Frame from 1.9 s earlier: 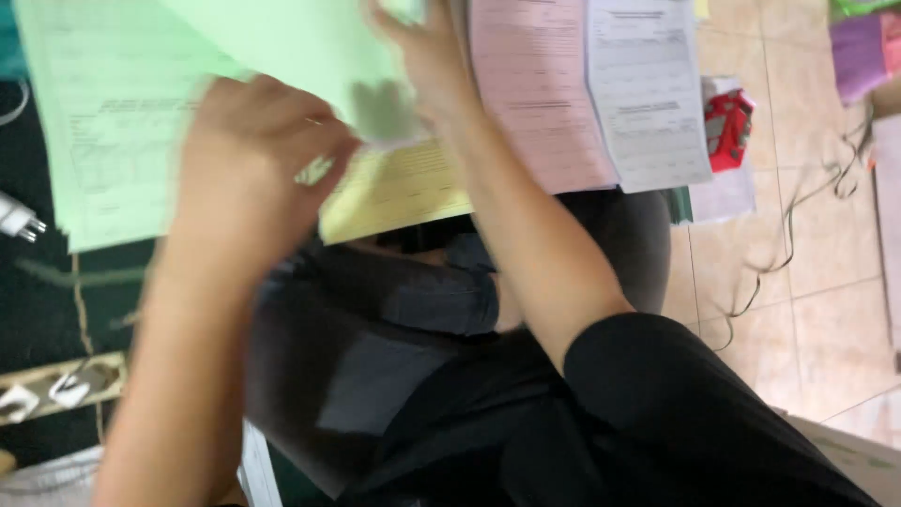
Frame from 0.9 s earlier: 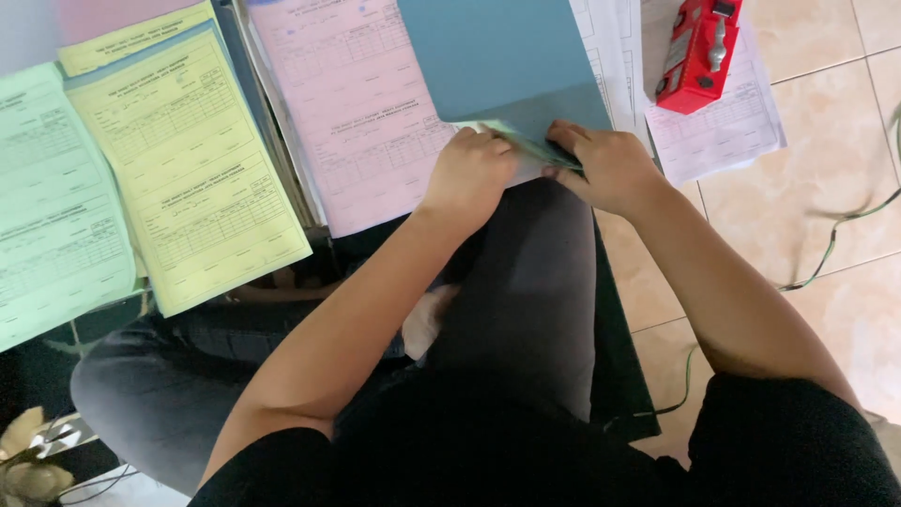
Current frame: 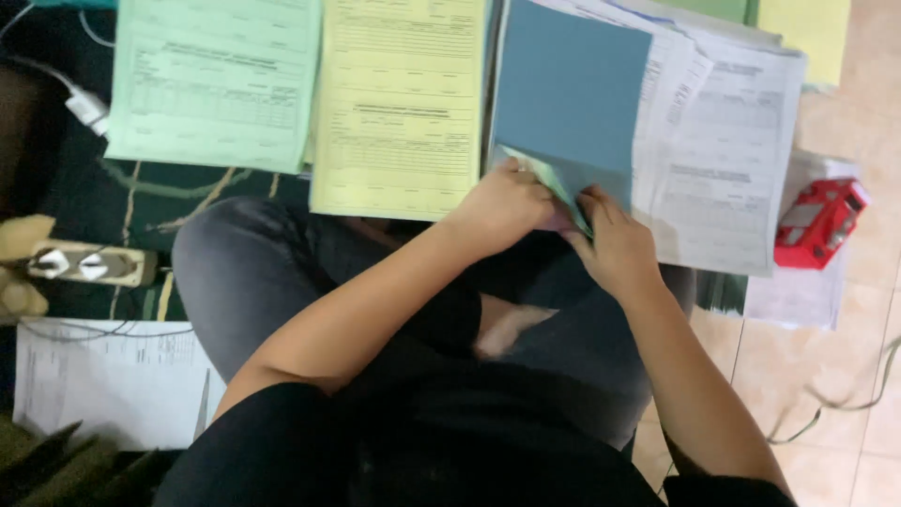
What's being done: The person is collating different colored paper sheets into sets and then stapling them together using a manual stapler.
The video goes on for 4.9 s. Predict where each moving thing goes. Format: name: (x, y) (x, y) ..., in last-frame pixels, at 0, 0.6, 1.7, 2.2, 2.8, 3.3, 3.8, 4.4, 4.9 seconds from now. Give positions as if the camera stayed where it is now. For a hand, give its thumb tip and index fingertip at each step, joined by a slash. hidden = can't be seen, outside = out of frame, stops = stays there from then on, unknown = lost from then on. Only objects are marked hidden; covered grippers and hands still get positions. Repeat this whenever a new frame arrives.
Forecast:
bundle of collated sheets with blue cover: (580, 106) (453, 32) outside (392, 14) (765, 191) (734, 195) (777, 161) (608, 113) (606, 112)
left hand: (542, 207)/(538, 219) (404, 189)/(404, 168) (211, 127)/(213, 124) (335, 118)/(324, 63) (657, 302)/(661, 281) (685, 243)/(671, 259) (600, 235)/(602, 213) (560, 228)/(546, 230) (568, 210)/(569, 220)
right hand: (568, 232)/(582, 198) (499, 143)/(476, 119) (298, 115)/(295, 107) outside (799, 234)/(783, 227) (710, 274)/(713, 258) (784, 258)/(791, 246) (630, 227)/(615, 204) (624, 236)/(632, 209)

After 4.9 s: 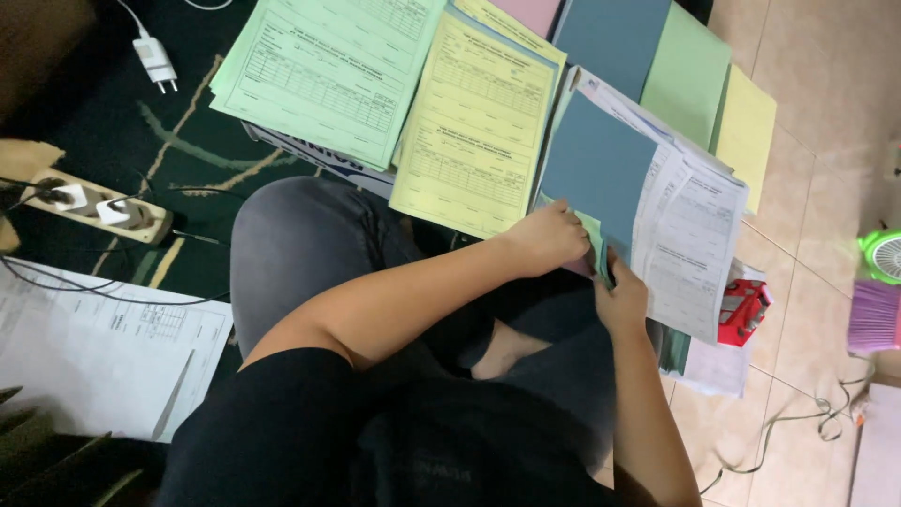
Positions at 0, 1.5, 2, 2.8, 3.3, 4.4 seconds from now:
bundle of collated sheets with blue cover: (608, 169) (614, 194) (617, 194) (619, 64) (517, 95) outside
left hand: (571, 239)/(571, 246) (452, 215)/(457, 220) (449, 223)/(448, 198) (445, 223)/(445, 190) (450, 207)/(446, 185) (305, 149)/(317, 113)
right hand: (598, 275)/(606, 255) (598, 279)/(606, 266) (602, 277)/(606, 261) (602, 158)/(607, 148) (498, 198)/(502, 192) (516, 25)/(511, 7)

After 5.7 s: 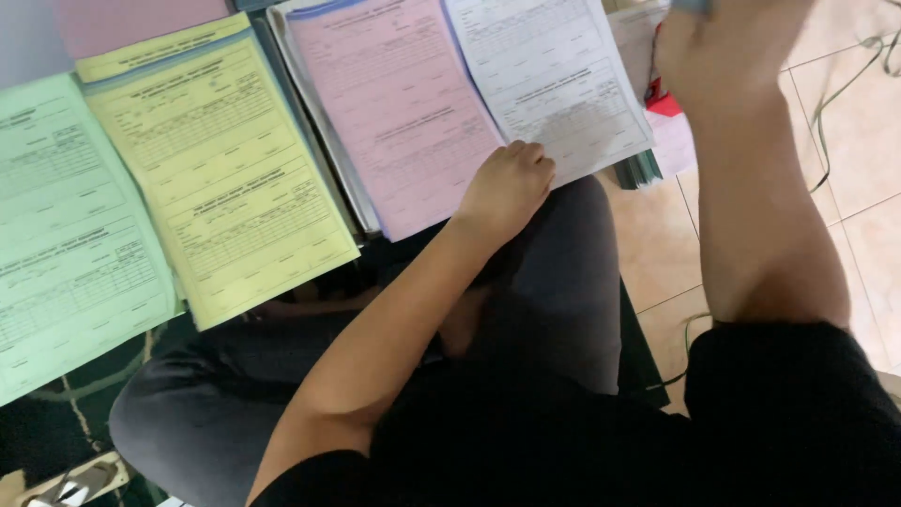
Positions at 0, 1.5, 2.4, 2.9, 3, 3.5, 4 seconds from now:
bundle of collated sheets with blue cover: (690, 6) (364, 84) (162, 122) (177, 130) (176, 129) (165, 123) outside
left hand: (546, 173)/(544, 172) (376, 201)/(378, 196) (253, 262)/(230, 258) (246, 264)/(229, 250) (243, 264)/(229, 251) (197, 244)/(199, 268) (69, 324)/(32, 299)
right hand: outside (467, 164)/(445, 136) (269, 210)/(263, 198) (266, 229)/(263, 209) (269, 230)/(264, 210) (294, 230)/(293, 193) (37, 75)/outside

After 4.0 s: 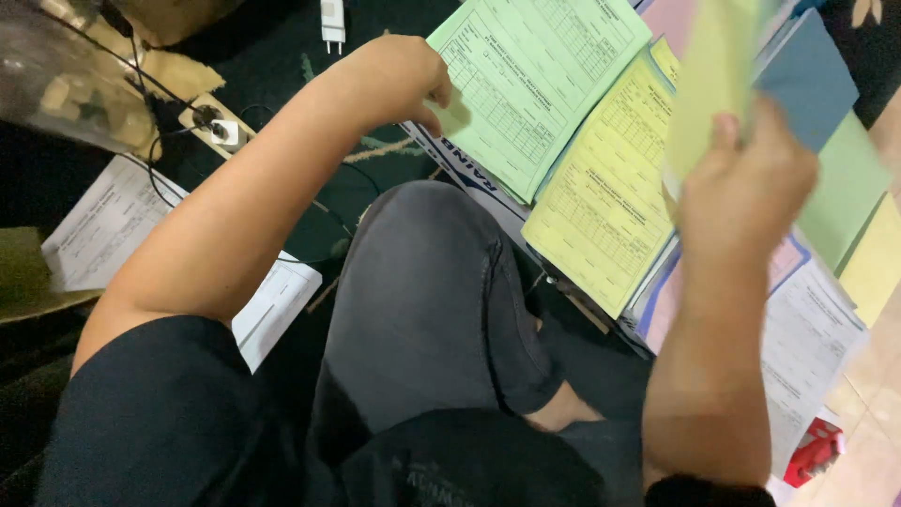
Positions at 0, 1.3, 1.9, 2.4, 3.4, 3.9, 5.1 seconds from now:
bundle of collated sheets with blue cover: (718, 77) (818, 388) (774, 363) (858, 363) (721, 263) (827, 247) (631, 156)
left hand: (427, 133)/(438, 101) (721, 434)/(717, 428) (702, 404)/(688, 399) (653, 344)/(649, 320) (661, 322)/(654, 330) (521, 269)/(531, 230) (575, 212)/(561, 229)
right hand: (737, 127)/(753, 98) (892, 468)/(893, 458) (728, 435)/(738, 413) (856, 423)/(868, 415) (673, 355)/(682, 343) (815, 316)/(827, 310) (588, 265)/(595, 230)

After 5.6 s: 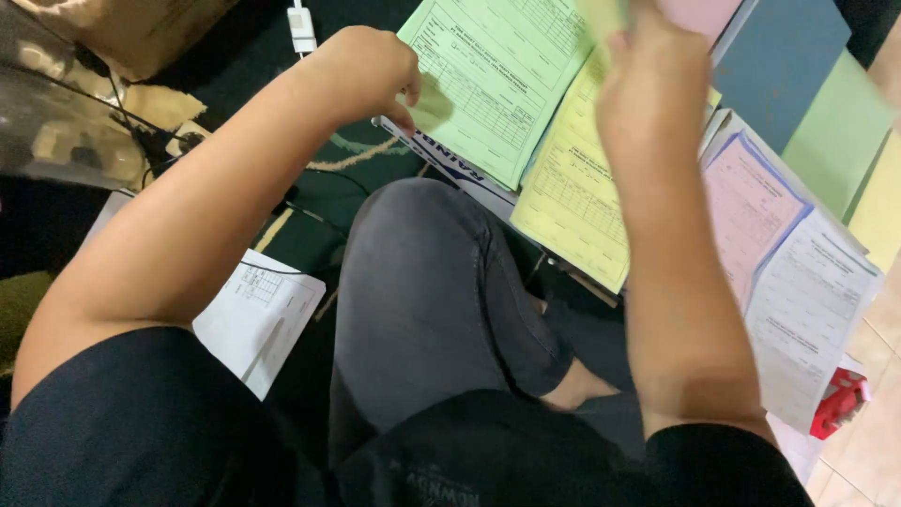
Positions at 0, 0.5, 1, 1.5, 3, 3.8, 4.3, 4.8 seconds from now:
bundle of collated sheets with blue cover: (605, 21) (513, 58) (513, 68) (522, 79) (809, 326) (691, 244) (694, 244) (684, 248)
left hand: (402, 135)/(404, 95) (397, 134)/(403, 100) (387, 112)/(398, 103) (455, 84)/(461, 93) (632, 336)/(635, 308) (615, 313)/(612, 312) (645, 314)/(644, 314) (606, 324)/(606, 303)
right hand: (629, 47)/(632, 5) (484, 130)/(485, 131) (480, 138)/(483, 144) (474, 160)/(478, 158) (814, 384)/(820, 371) (669, 327)/(666, 305) (658, 339)/(662, 310) (653, 336)/(656, 311)

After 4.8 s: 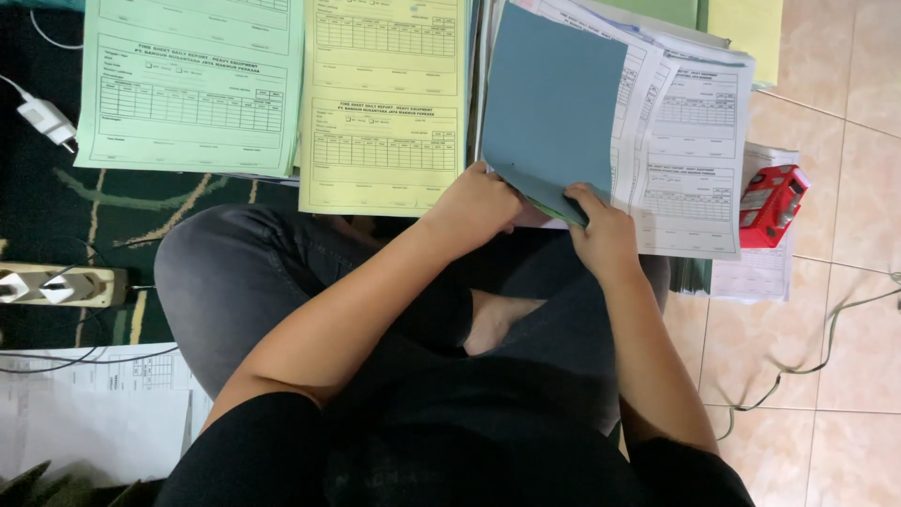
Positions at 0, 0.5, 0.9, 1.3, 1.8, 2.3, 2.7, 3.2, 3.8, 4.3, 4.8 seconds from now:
bundle of collated sheets with blue cover: (563, 113) (567, 104) (586, 98) (444, 2) (378, 26) outside outside outside (802, 163) (713, 164) (741, 163)
left hand: (507, 229)/(500, 208) (522, 191)/(525, 200) (387, 185)/(374, 155) (356, 193)/(355, 167) (335, 142)/(327, 165) (188, 93)/(174, 84) (190, 128)/(183, 103) (116, 37)/(111, 18) (676, 274)/(665, 261) (661, 264)/(660, 246) (741, 245)/(731, 240)
right hand: (571, 220)/(565, 193) (558, 217)/(570, 192) (625, 180)/(642, 167) (464, 121)/(442, 93) (405, 176)/(408, 134) (514, 11)/(530, 2) (250, 26)/(251, 27) (260, 53)/(276, 46) (885, 213)/(884, 189) (724, 263)/(720, 242) (718, 266)/(719, 233)

